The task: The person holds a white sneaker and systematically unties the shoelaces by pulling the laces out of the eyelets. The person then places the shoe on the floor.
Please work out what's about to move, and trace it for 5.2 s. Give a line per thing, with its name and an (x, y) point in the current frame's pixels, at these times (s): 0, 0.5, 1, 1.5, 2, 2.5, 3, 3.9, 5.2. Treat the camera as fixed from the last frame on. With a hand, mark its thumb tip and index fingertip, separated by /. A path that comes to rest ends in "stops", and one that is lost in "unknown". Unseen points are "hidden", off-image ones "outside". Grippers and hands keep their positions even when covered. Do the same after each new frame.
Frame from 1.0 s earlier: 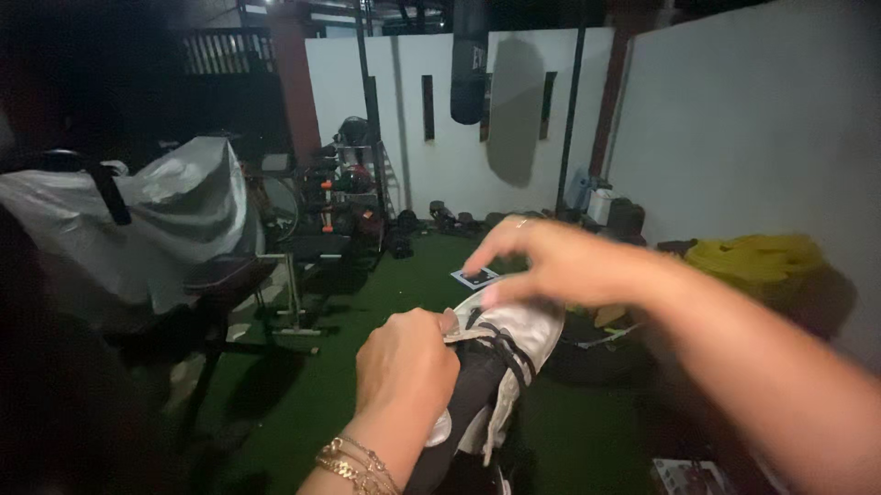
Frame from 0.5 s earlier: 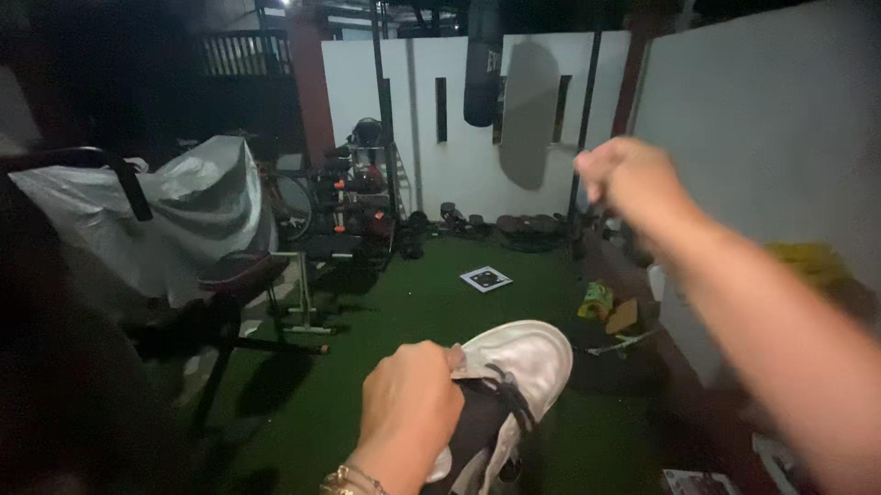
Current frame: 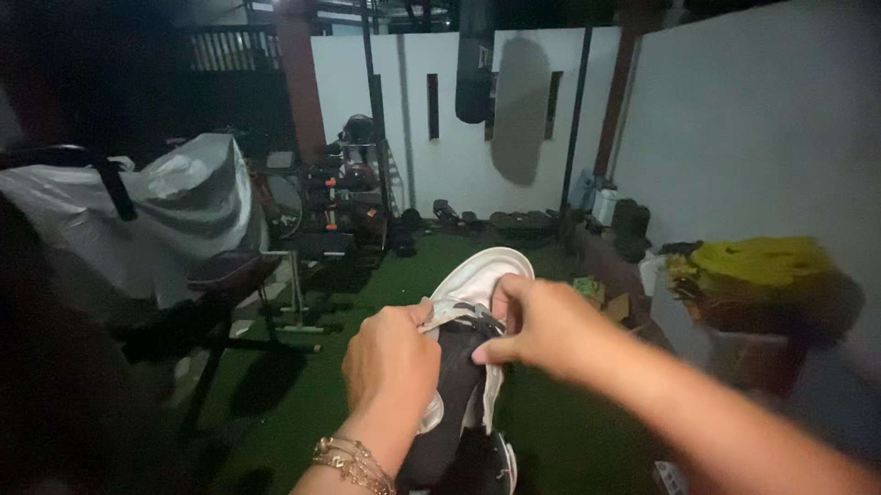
white sneaker with dark tongue: (465, 344) (462, 332) (470, 350) (475, 351) (489, 385) (455, 451) (410, 445) (485, 347) (435, 368)
black shoelace: (485, 322) (476, 306) (487, 368) (483, 351) (544, 299) (590, 260) (577, 252) (492, 282) (564, 256)
left hand: (417, 330)/(428, 308) (417, 312)/(425, 292) (431, 322)/(436, 324) (427, 331)/(438, 318) (430, 364)/(427, 400) (401, 433)/(391, 458) (369, 423)/(360, 436) (439, 307)/(443, 306) (397, 344)/(402, 335)
right hand: (485, 349)/(505, 320) (479, 325)/(497, 330) (450, 328)/(463, 349) (485, 323)/(496, 331) (557, 182)/(587, 187) (553, 205)/(580, 205) (498, 297)/(525, 282) (490, 241)/(493, 252) (580, 161)/(579, 173)

